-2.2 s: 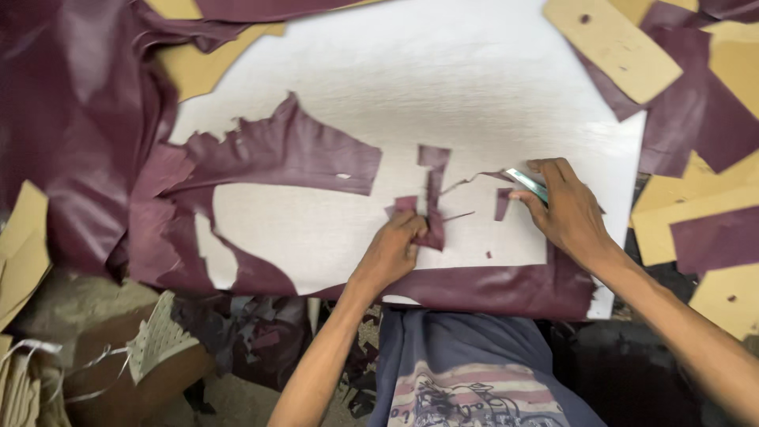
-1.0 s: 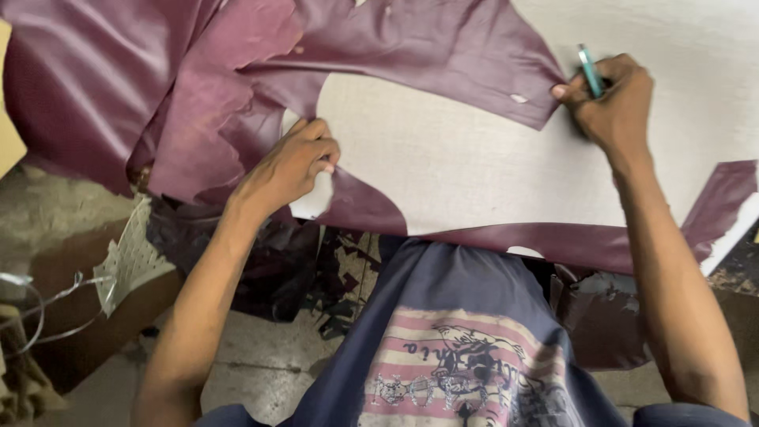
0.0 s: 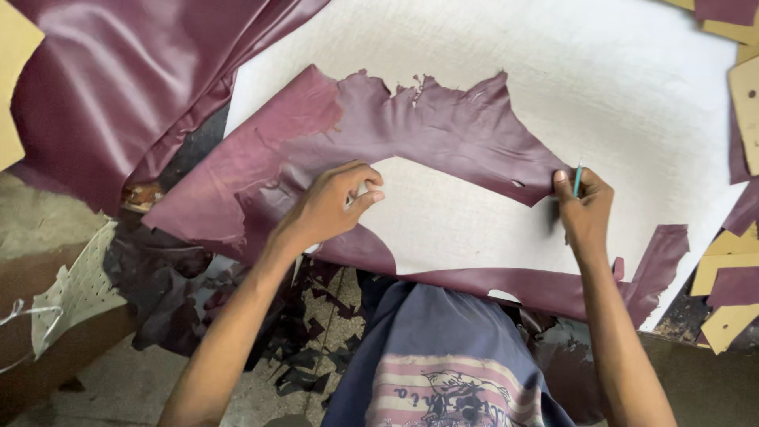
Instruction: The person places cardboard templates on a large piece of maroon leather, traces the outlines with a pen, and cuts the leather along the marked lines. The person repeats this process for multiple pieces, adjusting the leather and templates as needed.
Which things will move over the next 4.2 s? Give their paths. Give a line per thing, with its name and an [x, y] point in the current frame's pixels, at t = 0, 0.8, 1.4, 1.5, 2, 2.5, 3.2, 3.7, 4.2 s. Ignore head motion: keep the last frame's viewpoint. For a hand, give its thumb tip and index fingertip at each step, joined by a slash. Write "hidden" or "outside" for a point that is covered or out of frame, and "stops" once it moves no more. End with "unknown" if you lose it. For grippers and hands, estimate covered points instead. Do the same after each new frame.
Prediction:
teal cutting knife: [578, 181] [572, 201] [697, 187] [726, 178] outside [633, 221] [560, 208] [561, 203] [502, 136]
large maroon leather piece with cutouts: [350, 133] [380, 131] [445, 115] [459, 122] [455, 143] [418, 134] stops
rectangular cardboard template with hole: [747, 113] [747, 113] [747, 113] [747, 113] [758, 120] [589, 169] [518, 155] stops
left hand: [380, 196]/[378, 181] [513, 207]/[517, 161] [498, 117]/[500, 70] [521, 149]/[522, 103] [506, 194]/[507, 154] [442, 152]/[455, 126] [454, 153]/[454, 136] [451, 152]/[450, 136] [500, 213]/[496, 167]
right hand: [556, 170]/[558, 191] [568, 184]/[561, 191] [687, 185]/[703, 180] [710, 180]/[738, 171] [757, 173]/[752, 175] [616, 198]/[622, 200] [540, 193]/[551, 187] [539, 197]/[545, 190] [513, 161]/[512, 128]

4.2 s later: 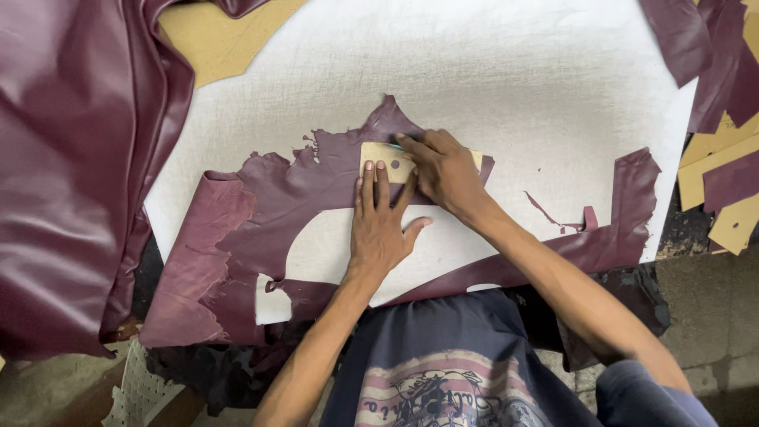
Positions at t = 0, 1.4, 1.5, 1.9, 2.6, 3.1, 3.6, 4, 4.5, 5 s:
teal cutting knife: [400, 147] [462, 220] [446, 215] [345, 161] [353, 200] [446, 186] [516, 182] [572, 232] [563, 205] [323, 117]
large maroon leather piece with cutouts: [282, 199] [282, 199] [282, 199] [282, 199] [282, 199] [282, 199] [282, 199] [282, 199] [282, 199] [235, 226]
rectangular cardboard template with hole: [409, 164] [428, 150] [413, 154] [409, 162] [402, 163] [411, 158] [431, 150] [608, 171] outside outside
left hand: [431, 219]/[412, 174] [387, 146]/[436, 148] [377, 144]/[433, 151] [366, 149]/[427, 151] [369, 150]/[426, 146] [395, 145]/[428, 141] [419, 174]/[431, 135] [616, 181]/[602, 164] [449, 112]/[447, 104] [303, 127]/[285, 112]
right hand: [422, 165]/[405, 136] [460, 223]/[465, 206] [439, 220]/[446, 202] [345, 167]/[348, 148] [361, 222]/[355, 196] [404, 196]/[382, 172] [526, 197]/[522, 187] [571, 230]/[569, 217] [560, 216]/[559, 198] [342, 149]/[338, 105]

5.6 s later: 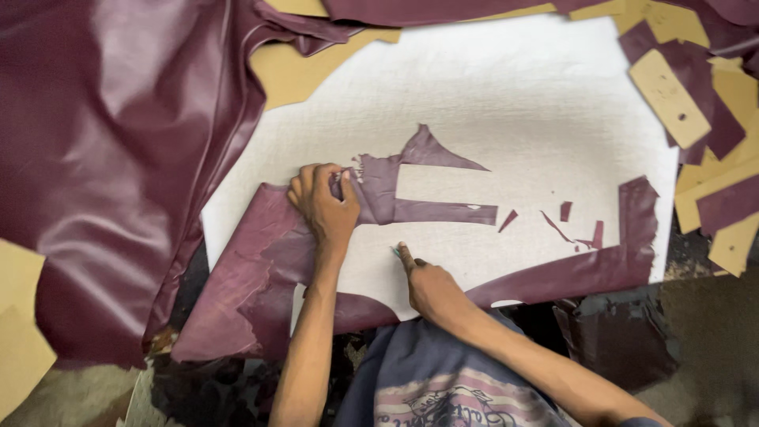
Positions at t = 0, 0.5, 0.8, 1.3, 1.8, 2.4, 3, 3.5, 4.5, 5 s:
teal cutting knife: [406, 256] [469, 235] [609, 317] [608, 243] [632, 287] [648, 234] [672, 145] [637, 215] [636, 233] [632, 233]
large maroon leather piece with cutouts: [285, 243] [305, 237] [341, 217] [446, 211] [446, 211] [389, 245] [424, 261] [401, 231] [442, 261] [419, 250]
forked maroon leather offcut: [389, 187] [432, 193] hidden hidden hidden hidden hidden hidden hidden hidden
small maroon leather trimmings: [574, 231] [574, 231] [574, 231] [593, 240] [623, 301] hidden hidden hidden hidden hidden
left hand: [348, 177]/[341, 174] [340, 184]/[331, 175] [295, 249]/[291, 240] [586, 232]/[598, 207] [500, 303]/[502, 299] [285, 231]/[250, 220] [55, 154]/[50, 143] [238, 257]/[214, 245] [283, 288]/[253, 285] [271, 286]/[238, 276]
right hand: [420, 277]/[407, 236] [492, 256]/[489, 242] [608, 330]/[612, 317] [606, 255]/[611, 253] [631, 300]/[630, 290] [629, 247]/[659, 260] [644, 150]/[654, 150] [612, 208]/[627, 211] [628, 223]/[629, 244] [619, 224]/[627, 251]

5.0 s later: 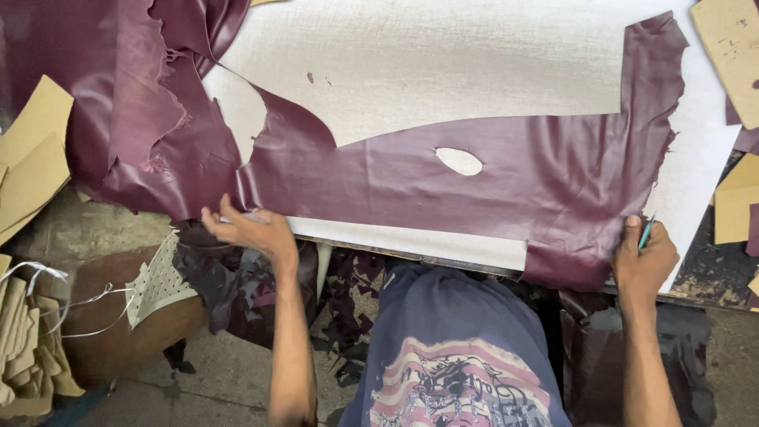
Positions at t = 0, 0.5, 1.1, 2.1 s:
teal cutting knife: [645, 232] [635, 229] [647, 231] [620, 184]
large maroon leather piece with cutouts: [356, 180] [360, 170] [416, 186] [416, 178]
left hand: [257, 210]/[226, 192] [461, 200]/[450, 160] [328, 133]/[316, 92] [321, 188]/[289, 163]
right hand: [633, 220]/[634, 251] [619, 225]/[627, 245] [613, 221]/[630, 241] [611, 172]/[607, 175]

